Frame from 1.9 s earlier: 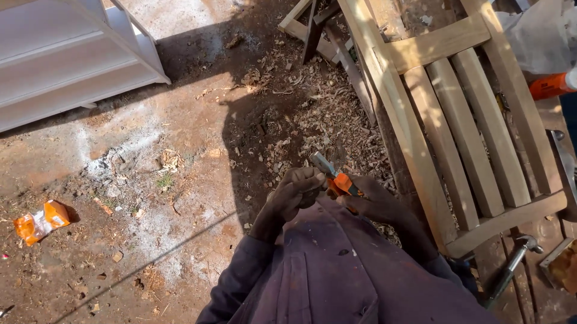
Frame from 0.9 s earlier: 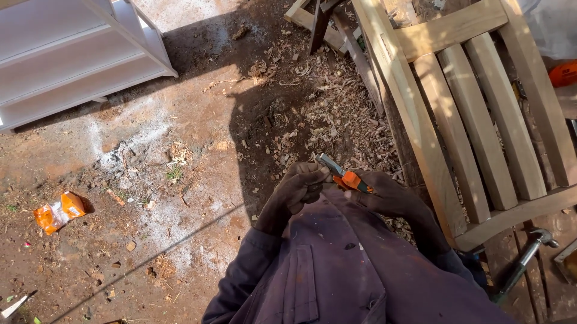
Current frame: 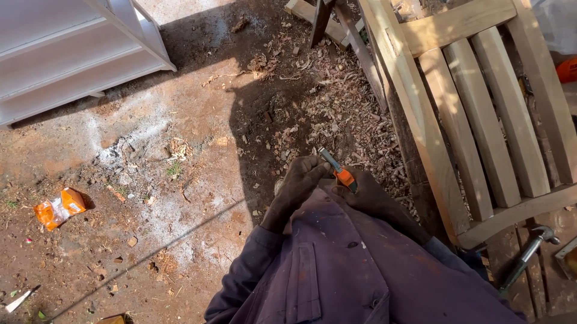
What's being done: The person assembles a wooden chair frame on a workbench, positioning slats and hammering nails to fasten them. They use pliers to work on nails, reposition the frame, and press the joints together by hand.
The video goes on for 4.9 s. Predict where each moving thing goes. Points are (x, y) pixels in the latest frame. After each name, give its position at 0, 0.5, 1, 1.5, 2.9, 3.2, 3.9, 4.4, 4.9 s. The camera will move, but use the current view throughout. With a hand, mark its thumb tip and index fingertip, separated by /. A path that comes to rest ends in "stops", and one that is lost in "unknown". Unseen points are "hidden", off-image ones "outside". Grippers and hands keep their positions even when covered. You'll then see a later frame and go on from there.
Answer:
orange-handled pliers: (342, 174) (350, 163) (370, 160) (324, 162) (352, 151) (340, 154) (340, 174) (341, 181) (344, 175)
left hand: (327, 167)/(328, 176) (316, 164)/(322, 171) (283, 150)/(325, 140) (286, 155)/(326, 139) (326, 166)/(327, 173) (326, 174)/(325, 176) (320, 168)/(321, 168) (326, 175)/(323, 176) (333, 173)/(330, 175)
right hand: (331, 184)/(338, 184) (341, 177)/(349, 180) (347, 173)/(350, 165) (314, 171)/(323, 163) (337, 165)/(336, 161) (328, 168)/(327, 172) (340, 184)/(343, 193) (335, 187)/(339, 199) (337, 188)/(346, 187)

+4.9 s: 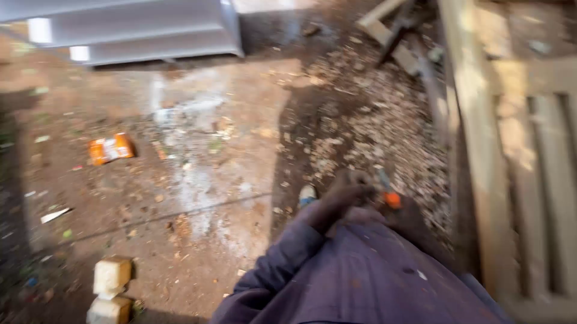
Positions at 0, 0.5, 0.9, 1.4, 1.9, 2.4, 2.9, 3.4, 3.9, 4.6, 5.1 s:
orange-handled pliers: (390, 195) (399, 180) (385, 176) (411, 181) (393, 174) (382, 174) (404, 170) (381, 183) (387, 177) (421, 176) (427, 173)
handful of small nails: hidden hidden hidden hidden (362, 172) (361, 178) (359, 183) (361, 184) (362, 184) hidden hidden
left hand: (386, 188)/(381, 190) (369, 173)/(374, 173) (346, 168)/(350, 172) (347, 156)/(370, 159) (332, 150)/(383, 145) (342, 154)/(391, 146) (337, 153)/(391, 149) (338, 154)/(392, 147) (347, 156)/(390, 152) (390, 176)/(391, 190) (399, 188)/(387, 197)
right hand: (380, 206)/(388, 208) (382, 184)/(387, 172) (371, 187)/(377, 178) (385, 188)/(385, 188) (372, 174)/(383, 172) (370, 174)/(380, 170) (376, 178)/(385, 172) (363, 184)/(375, 177) (370, 183)/(375, 175) (399, 190)/(407, 183) (405, 184)/(411, 174)

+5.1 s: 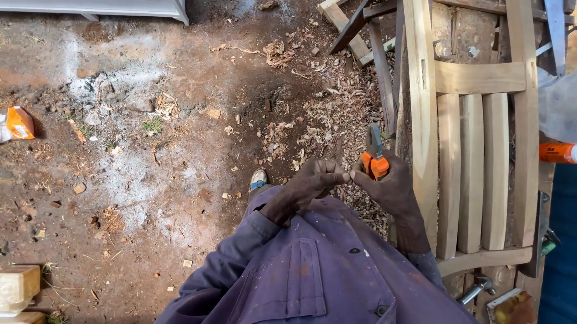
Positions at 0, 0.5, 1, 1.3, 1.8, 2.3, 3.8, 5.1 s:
orange-handled pliers: (375, 160) (355, 182) (353, 182) (350, 182) (331, 179) (357, 167) (311, 178) (310, 185)
left hand: (351, 176)/(340, 185) (342, 165)/(339, 175) (342, 167)/(340, 177) (343, 168)/(340, 179) (325, 173)/(324, 179) (319, 160)/(329, 170) (294, 139)/(342, 139) (300, 141)/(344, 140)
right hand: (356, 171)/(361, 161) (357, 191)/(352, 191) (350, 191)/(346, 190) (340, 186)/(339, 203) (320, 188)/(330, 193) (345, 176)/(347, 187) (320, 174)/(320, 162) (317, 180)/(315, 169)

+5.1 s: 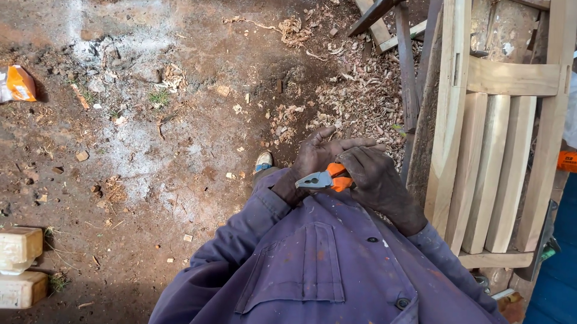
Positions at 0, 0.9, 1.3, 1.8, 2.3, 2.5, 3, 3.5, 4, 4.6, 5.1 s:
orange-handled pliers: (333, 178) (413, 148) (383, 155) (385, 157) (363, 169) (362, 168) (356, 166) (357, 164) (351, 165) (375, 155) (366, 153)
handful of small nails: hidden (340, 162) hidden hidden hidden hidden hidden hidden hidden hidden (329, 151)
left hand: (327, 131)/(372, 134) (339, 128)/(376, 150) (369, 164)/(361, 173) (358, 163)/(349, 169) (349, 157)/(348, 159) (349, 157)/(347, 158) (350, 156)/(349, 159) (350, 155)/(349, 157) (350, 154)/(345, 157) (322, 133)/(342, 137) (309, 123)/(361, 118)
right hand: (340, 173)/(340, 162) (374, 172)/(382, 156) (368, 166)/(379, 153) (373, 166)/(365, 167) (358, 173)/(359, 194) (359, 174)/(361, 194) (352, 167)/(352, 192) (350, 164)/(350, 188) (335, 173)/(334, 180) (357, 161)/(357, 170) (345, 153)/(358, 147)

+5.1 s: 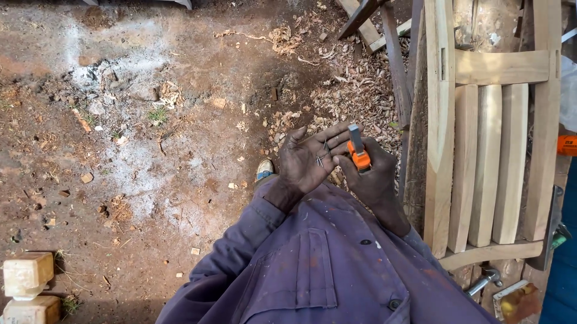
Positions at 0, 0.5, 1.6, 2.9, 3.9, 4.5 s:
orange-handled pliers: (359, 154) (345, 153) (338, 159) (380, 149) (379, 145) (359, 166)
handful of small nails: (322, 155) (323, 160) (322, 169) (325, 163) hidden hidden
left hand: (300, 129)/(350, 120) (305, 136)/(353, 121) (304, 133)/(355, 126) (315, 125)/(355, 139) (351, 160)/(348, 158) (346, 151)/(341, 163)
right hand: (338, 156)/(351, 149) (330, 155)/(341, 148) (332, 156)/(339, 151) (348, 154)/(358, 143) (356, 150)/(356, 147) (355, 173)/(352, 177)

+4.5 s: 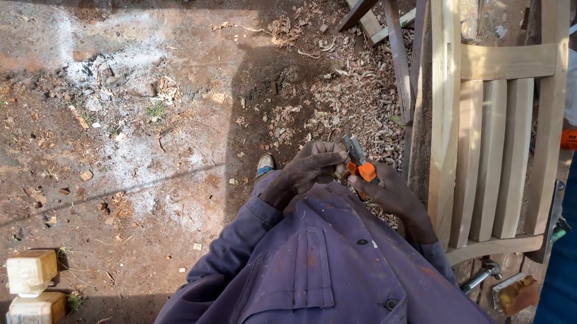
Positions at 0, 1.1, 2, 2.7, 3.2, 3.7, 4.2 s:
orange-handled pliers: (362, 167) (351, 165) (373, 168) (483, 276) (462, 261) stops
claw hammer with green grip: (478, 279) (478, 279) (478, 279) (478, 279) (481, 280) (451, 286) (469, 291)
left hand: (349, 155)/(344, 166) (339, 155)/(340, 163) (346, 159)/(342, 162) (442, 136)/(441, 138) (481, 149)/(485, 150) (471, 149)/(475, 149) (465, 127)/(466, 127)
right hand: (358, 175)/(354, 179) (343, 175)/(344, 185) (368, 172)/(362, 184) (479, 270)/(472, 277) (474, 265)/(469, 279) (438, 289)/(437, 300) (471, 280)/(463, 283)

